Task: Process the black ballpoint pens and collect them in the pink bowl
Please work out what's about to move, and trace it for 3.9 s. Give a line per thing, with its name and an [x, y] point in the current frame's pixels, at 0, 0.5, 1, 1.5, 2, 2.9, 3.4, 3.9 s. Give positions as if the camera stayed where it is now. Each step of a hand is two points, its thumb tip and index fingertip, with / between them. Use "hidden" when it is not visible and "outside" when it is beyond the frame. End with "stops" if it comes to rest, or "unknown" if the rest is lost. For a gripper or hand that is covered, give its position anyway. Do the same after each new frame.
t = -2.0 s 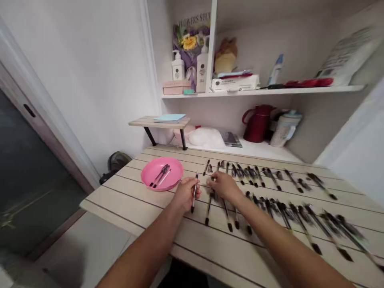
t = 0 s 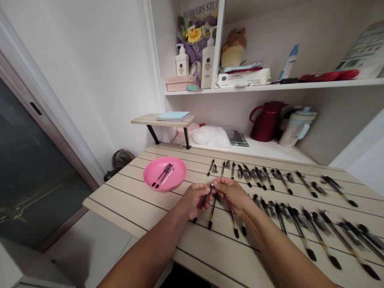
left hand: [212, 190]/[215, 193] [212, 190]/[215, 195] [208, 192]/[207, 191] [206, 192]/[207, 191] [203, 194]/[202, 187] [205, 194]/[206, 186] [199, 184]/[199, 178] unknown
right hand: [211, 182]/[213, 188] [212, 180]/[213, 186] [221, 176]/[223, 180] [213, 185]/[214, 188] unknown

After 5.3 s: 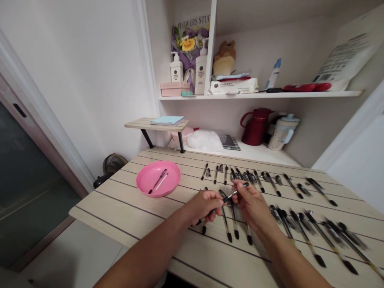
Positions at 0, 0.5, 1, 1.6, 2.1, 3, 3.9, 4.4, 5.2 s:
black ballpoint pen: [216, 207] [196, 188] [192, 178] [194, 177] [196, 177] [196, 178] [194, 175] [191, 175] hidden
clear and black pen cap: [242, 187] [227, 173] [200, 164] [199, 167] stops
left hand: [225, 202]/[224, 205] [201, 179]/[201, 180] [196, 176]/[197, 177] [195, 176]/[196, 178] [198, 176]/[198, 178] [198, 178]/[201, 178] [197, 179]/[195, 175] [197, 183]/[194, 178] [196, 183]/[195, 178]
right hand: [238, 184]/[234, 182] [222, 176]/[222, 173] [200, 168]/[200, 164] [201, 160]/[201, 165] [195, 167]/[199, 173] [197, 168]/[197, 172] [200, 165]/[200, 166] [198, 167]/[198, 166] [195, 171]/[198, 175]

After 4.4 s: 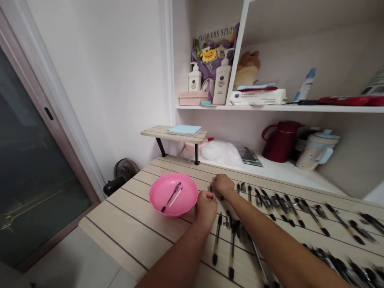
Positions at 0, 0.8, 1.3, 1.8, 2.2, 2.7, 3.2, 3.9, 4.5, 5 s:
black ballpoint pen: [209, 192] hidden hidden hidden [212, 185] [214, 188] stops
black ballpoint pen: [172, 197] [172, 197] [172, 197] [172, 197] [172, 197] [176, 189] [254, 239] [219, 237] [203, 235] [207, 237]
clear and black pen cap: hidden hidden hidden hidden hidden hidden [271, 231] [274, 220] [212, 202] hidden
left hand: [217, 203]/[213, 196] [216, 202]/[214, 196] [214, 202]/[213, 196] [214, 207]/[215, 199] [215, 201]/[218, 193] [176, 193]/[177, 195] [258, 255]/[259, 261] [226, 230]/[227, 229] [208, 222]/[208, 222] [214, 226]/[212, 230]
right hand: [216, 182]/[215, 182] [213, 187]/[216, 192] unknown

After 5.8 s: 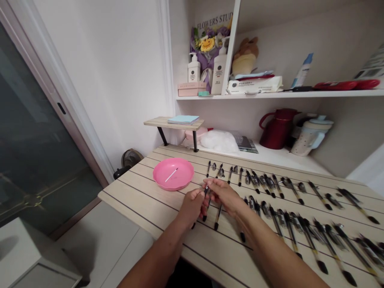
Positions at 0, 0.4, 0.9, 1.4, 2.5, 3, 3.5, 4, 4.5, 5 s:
pink plastic bowl: [173, 174] [173, 174] [173, 174] [173, 174] [173, 174] [173, 174] [172, 173] [164, 170] stops
black ballpoint pen: [200, 207] [200, 209] [201, 207] [197, 199] stops
left hand: [205, 194]/[208, 200] [205, 194]/[208, 200] [205, 196]/[209, 201] [198, 199]/[201, 195] [201, 195]/[201, 192] [194, 193]/[193, 188] [176, 189]/[173, 189] [169, 184]/[166, 187] [201, 210]/[204, 211] [240, 233]/[245, 238]
right hand: [205, 183]/[206, 189] [204, 185]/[208, 192] [210, 182]/[209, 184] [208, 186]/[208, 190] [245, 215]/[243, 223] [244, 222]/[239, 226] [244, 223]/[239, 228] [243, 222]/[238, 228] [243, 222]/[239, 230] [359, 243]/[364, 255]

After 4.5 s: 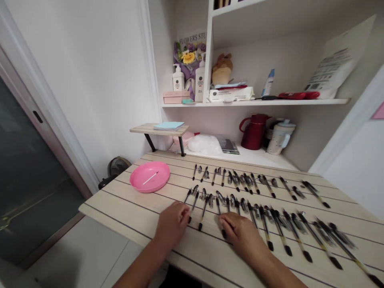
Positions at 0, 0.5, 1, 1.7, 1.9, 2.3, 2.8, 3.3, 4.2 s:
black ballpoint pen: [349, 251] [349, 251] [381, 256] [340, 222] [340, 219] [325, 211] [331, 201] [340, 196] [337, 196]
left hand: [186, 212]/[188, 214] [220, 231]/[225, 235] [294, 253]/[299, 257] [284, 209]/[291, 215] [284, 209]/[294, 219] [288, 214]/[298, 225] [289, 214]/[298, 224] [290, 217]/[300, 227] [290, 218]/[299, 228]
right hand: [223, 220]/[220, 228] [313, 227]/[319, 236] [361, 260]/[366, 272] [336, 220]/[337, 227] [330, 219]/[331, 224] [324, 216]/[327, 221] [306, 196]/[301, 197] [300, 203]/[296, 205] [304, 207]/[292, 206]

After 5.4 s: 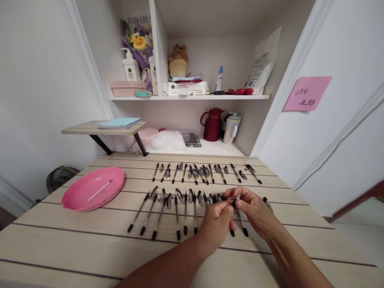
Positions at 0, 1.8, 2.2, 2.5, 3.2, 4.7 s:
black ballpoint pen: [224, 208] [228, 212] [226, 208] [225, 210] [223, 202] [104, 184]
clear and black pen cap: [267, 203] hidden [245, 185] [244, 189] [237, 193] hidden
left hand: [232, 206]/[239, 216] [233, 208]/[241, 213] [231, 206]/[239, 212] [230, 207]/[239, 211] [231, 210]/[225, 193] [110, 181]/[104, 184]

